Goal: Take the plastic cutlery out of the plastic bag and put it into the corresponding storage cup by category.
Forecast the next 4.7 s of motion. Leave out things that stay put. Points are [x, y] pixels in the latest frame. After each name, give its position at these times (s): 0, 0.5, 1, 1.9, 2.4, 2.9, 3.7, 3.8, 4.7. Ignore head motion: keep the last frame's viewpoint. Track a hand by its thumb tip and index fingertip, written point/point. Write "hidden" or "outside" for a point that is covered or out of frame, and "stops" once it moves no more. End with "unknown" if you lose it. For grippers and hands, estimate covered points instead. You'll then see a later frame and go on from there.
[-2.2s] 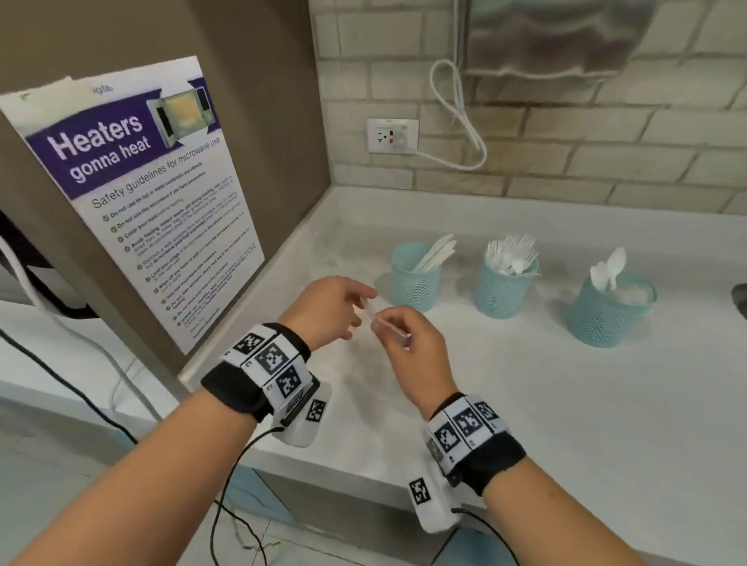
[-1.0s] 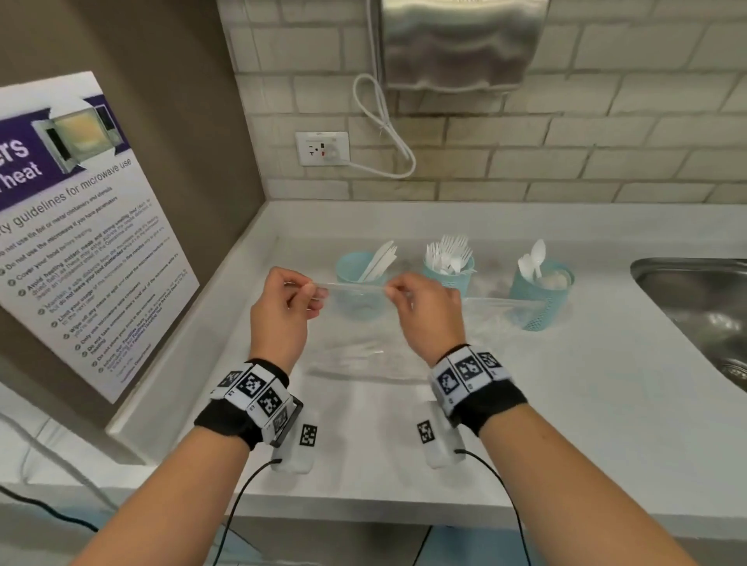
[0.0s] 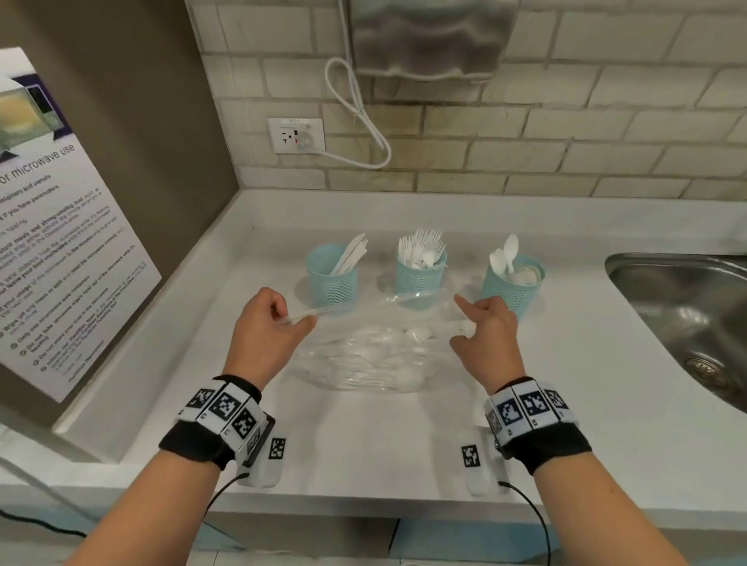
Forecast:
clear plastic bag: [373, 348] [380, 357] [382, 351] [376, 350] [375, 353] [386, 362] stops
bunch of white plastic cutlery: hidden hidden hidden hidden [377, 339] [385, 358] [396, 348] [397, 345] [375, 329]
left hand: [312, 317]/[283, 316] [316, 339]/[324, 319] [305, 327]/[287, 328] [286, 333]/[316, 320] [327, 378]/[335, 317] [382, 383]/[384, 335] [381, 371]/[380, 336] [374, 365]/[374, 336] [380, 348]/[375, 316]
right hand: [459, 336]/[458, 296] [437, 333]/[433, 322] [458, 334]/[473, 343] [458, 343]/[443, 312] [426, 351]/[416, 316] [410, 356]/[393, 330] [440, 346]/[428, 321] [441, 340]/[432, 318] [396, 291]/[389, 289]

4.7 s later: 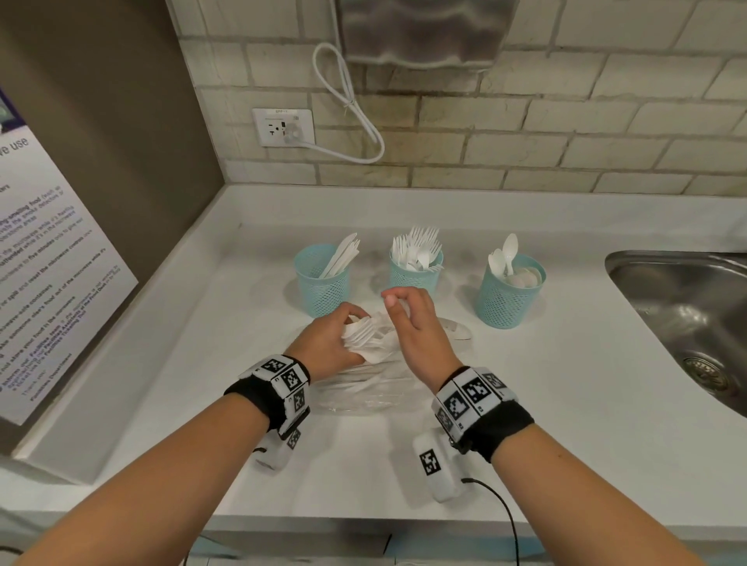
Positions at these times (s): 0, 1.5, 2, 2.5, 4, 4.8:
bunch of white plastic cutlery: [368, 336] [287, 316] [294, 323] [294, 325] [273, 261] [290, 260]
left hand: [372, 356]/[367, 322] [322, 339]/[313, 309] [323, 338]/[315, 315] [329, 343]/[325, 325] [302, 274]/[304, 273] [318, 275]/[314, 260]
right hand: [389, 298]/[382, 295] [276, 285]/[266, 276] [282, 295]/[278, 293] [286, 298]/[277, 271] [392, 133]/[375, 141] [293, 234]/[298, 227]

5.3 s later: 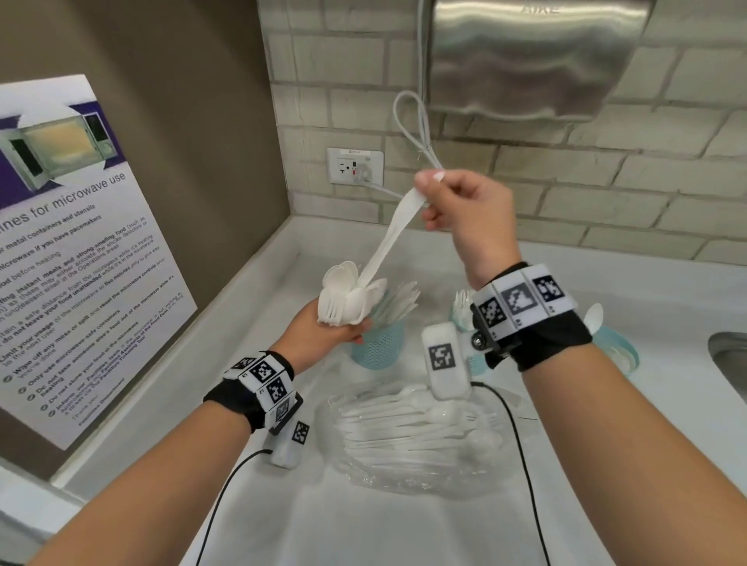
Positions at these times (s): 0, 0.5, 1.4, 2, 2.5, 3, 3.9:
bunch of white plastic cutlery: [347, 301] [337, 295] [362, 288] [411, 275] [433, 285] [440, 286] [443, 290]
white plastic knife: [393, 231] [381, 299] stops
white plastic fork: hidden hidden [413, 275] [562, 239] [519, 283] [524, 269] [553, 227]
white plastic fork: hidden hidden [376, 287] [498, 266] [482, 309] hidden hidden
left hand: [369, 321]/[367, 310] [366, 311]/[365, 305] [395, 306]/[397, 300] [442, 286]/[442, 283] [462, 300]/[460, 291] [461, 309]/[468, 292] [468, 303]/[457, 291]
right hand: [417, 180]/[419, 183] [394, 267]/[395, 256] [378, 283]/[387, 258] [530, 233]/[532, 221] [487, 281]/[496, 274] [510, 260]/[489, 255] [578, 206]/[567, 194]

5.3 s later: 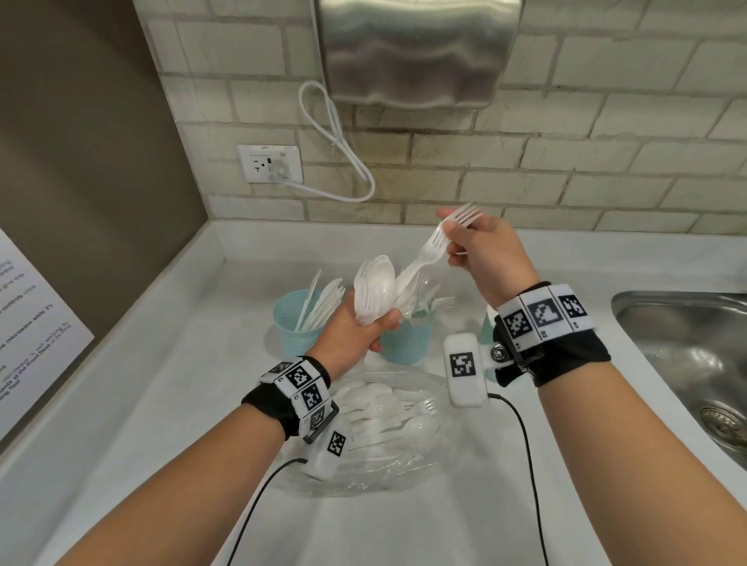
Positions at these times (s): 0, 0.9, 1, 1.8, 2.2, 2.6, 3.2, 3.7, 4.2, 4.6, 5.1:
bunch of white plastic cutlery: [375, 292] [366, 282] [366, 273] [374, 282] [379, 291] [385, 286] [383, 292] [414, 284] [590, 258] [526, 301] [513, 306]
white plastic fork: hidden hidden [370, 284] [414, 294] hidden hidden hidden hidden hidden hidden hidden
white plastic fork: hidden hidden hidden hidden [389, 268] [409, 240] [417, 293] hidden hidden hidden hidden
left hand: [397, 310]/[386, 298] [386, 294]/[368, 275] [382, 297]/[373, 274] [394, 295]/[372, 274] [398, 297]/[385, 280] [404, 301]/[388, 273] [396, 296]/[394, 279] [447, 286]/[436, 278] [539, 343]/[515, 310] [521, 339]/[502, 324] [473, 365]/[474, 361]
right hand: [447, 223]/[435, 210] [382, 259]/[379, 253] [354, 288]/[362, 272] [430, 263]/[419, 270] [392, 270]/[375, 258] [429, 215]/[418, 210] [436, 285]/[423, 276] [458, 302]/[449, 259] [553, 265]/[551, 271] [517, 308]/[522, 311] [516, 311]/[518, 286]

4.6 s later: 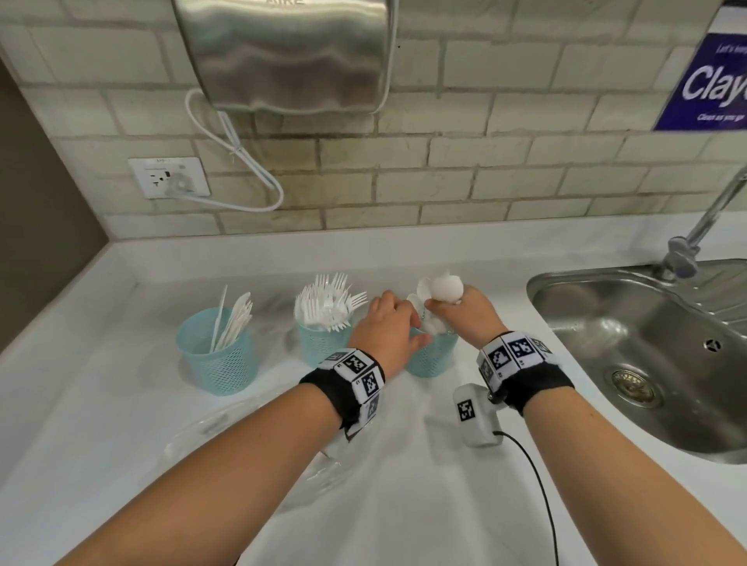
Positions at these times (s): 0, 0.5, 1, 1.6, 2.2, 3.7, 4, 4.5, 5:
bunch of white plastic cutlery: [442, 294] [425, 301] [436, 310] stops
bunch of white plastic cutlery: [326, 433] [326, 433] [301, 424] [298, 423] [310, 414] [276, 357] [235, 356] [241, 391] [241, 383]
left hand: [431, 334]/[415, 321] [380, 365]/[383, 361] [260, 493]/[257, 411] [274, 489]/[273, 424] [275, 459]/[274, 418] [272, 404]/[263, 366] [253, 414]/[226, 350] [245, 431]/[240, 394] [255, 411]/[252, 392]
right hand: [428, 303]/[434, 305] [418, 307]/[419, 282] [344, 435]/[338, 409] [303, 444]/[302, 437] [325, 413]/[319, 387] [220, 371]/[226, 347] [162, 356]/[182, 337] [197, 362]/[185, 362] [203, 365]/[192, 361]

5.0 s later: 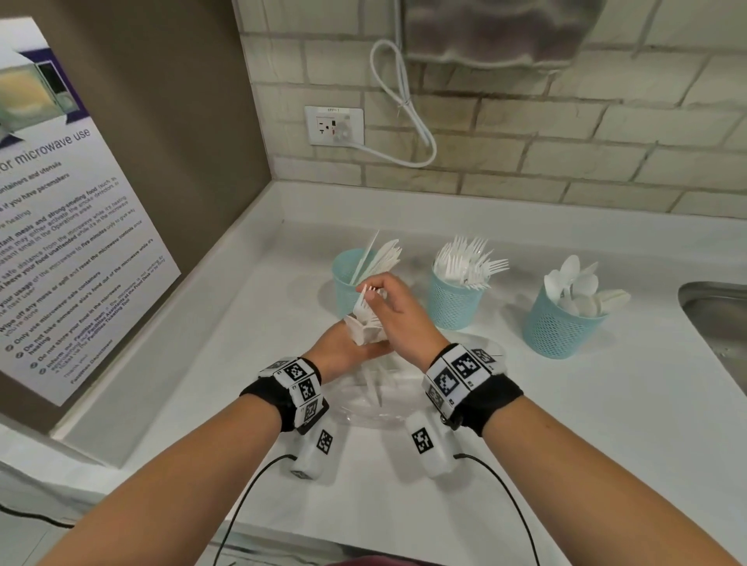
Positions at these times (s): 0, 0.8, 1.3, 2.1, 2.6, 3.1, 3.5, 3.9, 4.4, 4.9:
bunch of white plastic cutlery: [366, 321] [374, 278] [358, 266] [321, 232] [344, 232] [388, 235] [409, 234] [421, 239] [431, 242] [434, 241]
white plastic knife: hidden hidden [390, 267] [368, 246] hidden hidden hidden hidden hidden hidden
white plastic fork: hidden hidden hidden hidden [373, 210] [437, 190] [551, 168] [499, 229] [506, 222] hidden
white plastic fork: hidden hidden hidden hidden hidden [412, 197] [503, 192] [462, 257] hidden hidden
left hand: [396, 342]/[397, 326] [400, 303]/[398, 283] [382, 286]/[389, 277] [343, 250]/[343, 245] [369, 252]/[362, 239] [406, 254]/[397, 232] [425, 255]/[415, 237] [439, 261]/[426, 244] [443, 262]/[431, 248] [442, 262]/[428, 239]
right hand: [366, 292]/[356, 286] [410, 238]/[391, 253] [403, 231]/[400, 237] [377, 211]/[374, 212] [379, 192]/[387, 201] [411, 187]/[422, 208] [526, 161]/[525, 174] [470, 226]/[486, 227] [492, 219]/[475, 221] [448, 227]/[453, 226]

